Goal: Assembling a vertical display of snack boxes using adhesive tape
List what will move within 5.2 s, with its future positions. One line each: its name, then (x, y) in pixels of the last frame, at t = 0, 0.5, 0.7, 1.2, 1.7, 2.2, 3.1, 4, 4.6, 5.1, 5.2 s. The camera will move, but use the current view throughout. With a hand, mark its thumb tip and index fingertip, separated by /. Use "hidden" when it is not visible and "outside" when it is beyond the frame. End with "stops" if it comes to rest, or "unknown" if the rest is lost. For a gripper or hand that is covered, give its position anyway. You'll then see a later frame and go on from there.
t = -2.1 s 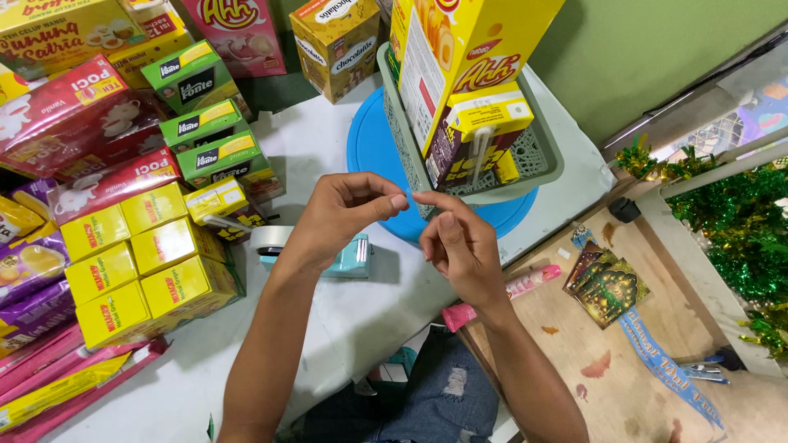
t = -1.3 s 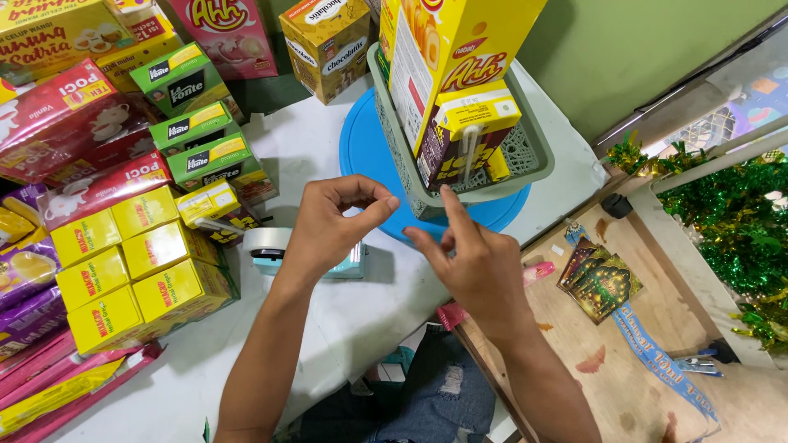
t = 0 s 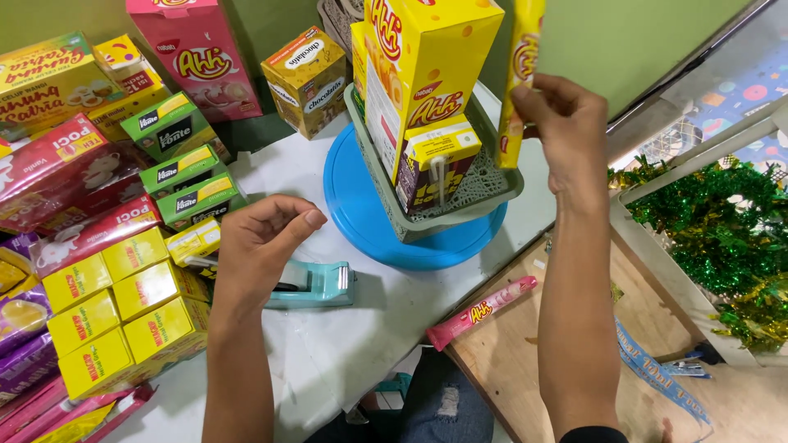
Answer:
long yellow Ahh snack stick pack: (522, 68) (517, 47) (473, 34) (454, 23) (445, 25) (450, 28) (482, 40) (534, 50) (534, 42) (528, 47) (527, 47)
green basket with taped snack boxes: (431, 150) (431, 150) (431, 150) (431, 150) (431, 150) (415, 151) (413, 158) (418, 163) (429, 164) stops
small piece of clear tape: (325, 215) (353, 209) (362, 166) (401, 145) (376, 177) (384, 225) (411, 241) (443, 252) (445, 120) (466, 105) (474, 109)
left hand: (317, 214)/(320, 215) (347, 211)/(342, 216) (356, 167)/(354, 169) (397, 149)/(391, 150) (372, 180)/(372, 176) (381, 230)/(382, 229) (411, 248)/(408, 245) (436, 257)/(436, 253) (441, 119)/(432, 115) (458, 101)/(454, 104) (471, 105)/(464, 108)
right hand: (514, 90)/(518, 77) (535, 45)/(533, 16) (461, 59)/(471, 24) (441, 77)/(456, 61) (422, 89)/(442, 70) (425, 87)/(442, 68) (452, 98)/(467, 78) (504, 98)/(515, 73) (507, 106)/(521, 82) stops

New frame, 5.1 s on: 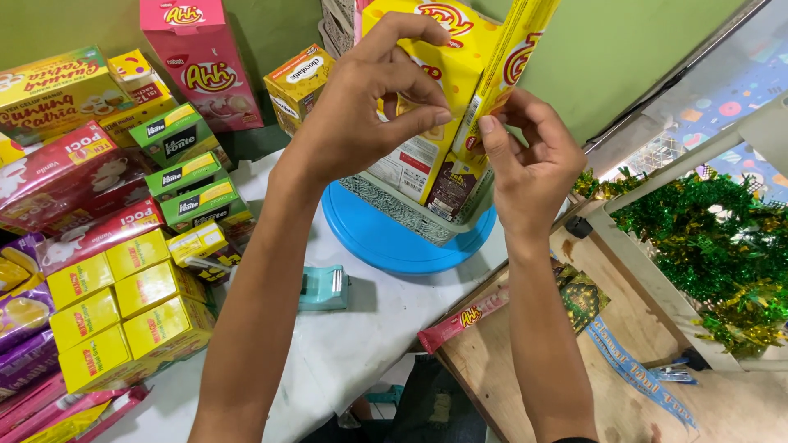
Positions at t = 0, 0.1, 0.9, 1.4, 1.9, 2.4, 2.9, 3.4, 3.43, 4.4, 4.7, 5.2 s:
small piece of clear tape: (452, 114) (459, 118) (462, 110) (465, 102) (469, 109) (474, 108) (471, 109) hidden hidden hidden hidden hidden
left hand: (445, 110)/(441, 114) (456, 114)/(450, 117) (458, 106)/(454, 109) (453, 99)/(445, 106) (461, 108)/(442, 104) (467, 108)/(444, 104) (464, 107)/(443, 105) (456, 95)/(445, 100) (456, 95)/(445, 99) (452, 102)/(456, 71) (445, 94)/(457, 71) (453, 99)/(457, 72)
right hand: (487, 117)/(505, 91) (486, 117)/(502, 92) (485, 117)/(501, 94) (482, 118)/(500, 96) (482, 117)/(499, 96) (489, 119)/(499, 101) (479, 114)/(495, 101) (480, 110)/(495, 102) (480, 110)/(495, 103) (473, 101)/(491, 107) (468, 108)/(491, 107) (469, 113)/(491, 108)

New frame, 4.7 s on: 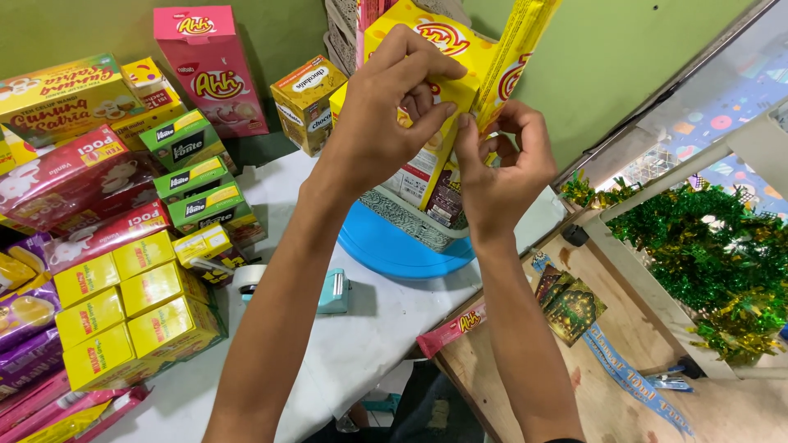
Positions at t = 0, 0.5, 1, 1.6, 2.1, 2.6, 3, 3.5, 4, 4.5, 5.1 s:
left hand: (446, 103)/(458, 82) (454, 108)/(457, 83) (447, 113)/(456, 86) (449, 115)/(459, 81) (443, 100)/(447, 72) (364, 153)/(367, 141) (339, 241)/(357, 220) (349, 257)/(362, 238) (369, 207)/(378, 196) (427, 111)/(420, 75) (470, 98)/(468, 75)
right hand: (468, 117)/(490, 116) (469, 121)/(490, 117) (465, 121)/(489, 116) (463, 131)/(498, 108) (503, 135)/(518, 111) (546, 154)/(546, 146) (526, 190)/(515, 172) (513, 194)/(499, 165) (510, 162)/(530, 147) (471, 129)/(495, 121) (469, 127)/(490, 111)

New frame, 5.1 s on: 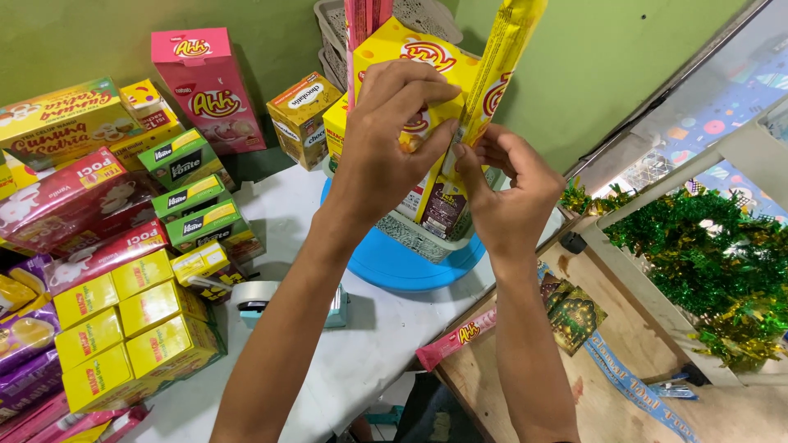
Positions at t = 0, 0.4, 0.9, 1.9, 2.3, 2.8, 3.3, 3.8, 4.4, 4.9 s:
left hand: (456, 118)/(453, 96) (456, 123)/(452, 97) (455, 125)/(451, 95) (424, 125)/(448, 89) (388, 136)/(397, 120) (332, 230)/(357, 216) (348, 275)/(359, 252) (340, 268)/(357, 249) (330, 274)/(347, 240) (330, 277)/(352, 238)
right hand: (457, 145)/(478, 128) (458, 144)/(478, 131) (457, 146)/(476, 128) (456, 159)/(485, 128) (460, 162)/(501, 127) (545, 181)/(545, 171) (529, 194)/(524, 183) (523, 198)/(517, 184) (512, 201)/(507, 186) (510, 200)/(505, 187)

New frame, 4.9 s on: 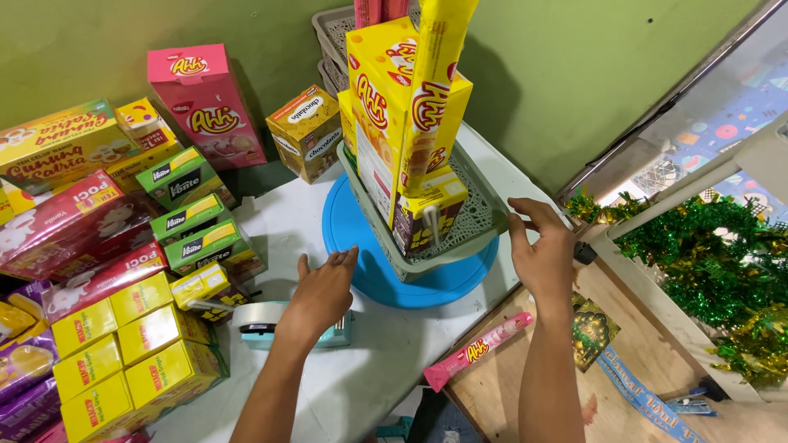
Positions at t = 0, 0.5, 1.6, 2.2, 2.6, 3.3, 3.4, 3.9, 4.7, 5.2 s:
left hand: (332, 293)/(354, 252) (324, 270)/(343, 225) (317, 265)/(346, 230) (327, 270)/(365, 234) (325, 270)/(358, 227) (324, 266)/(349, 217) (325, 266)/(351, 217) (334, 267)/(364, 223) (350, 264)/(387, 225) (350, 263)/(391, 231)
right hand: (516, 213)/(510, 199) (511, 216)/(504, 200) (499, 240)/(470, 210) (497, 235)/(467, 221) (517, 227)/(501, 205) (511, 236)/(492, 217) (510, 240)/(490, 221) (535, 226)/(520, 216) (526, 226)/(509, 196) (524, 235)/(498, 226)

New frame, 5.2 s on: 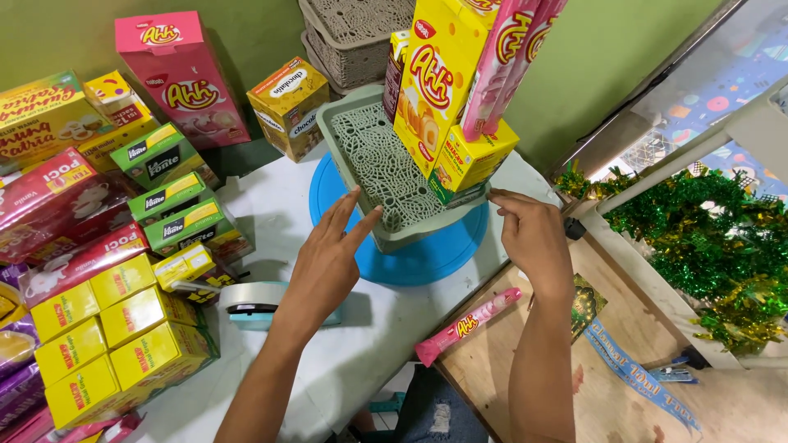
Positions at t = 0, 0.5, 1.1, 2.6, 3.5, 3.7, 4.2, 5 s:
left hand: (339, 243)/(380, 210) (348, 250)/(383, 219) (365, 258)/(399, 240) (336, 257)/(360, 211) (321, 249)/(336, 194) (319, 250)/(335, 197) (321, 251)/(336, 202) (323, 253)/(349, 204)
right hand: (515, 212)/(489, 203) (490, 189)/(490, 180) (495, 199)/(496, 189) (506, 201)/(495, 191) (497, 227)/(484, 210) (485, 231)/(480, 206) (476, 233)/(483, 206) (487, 230)/(486, 228)

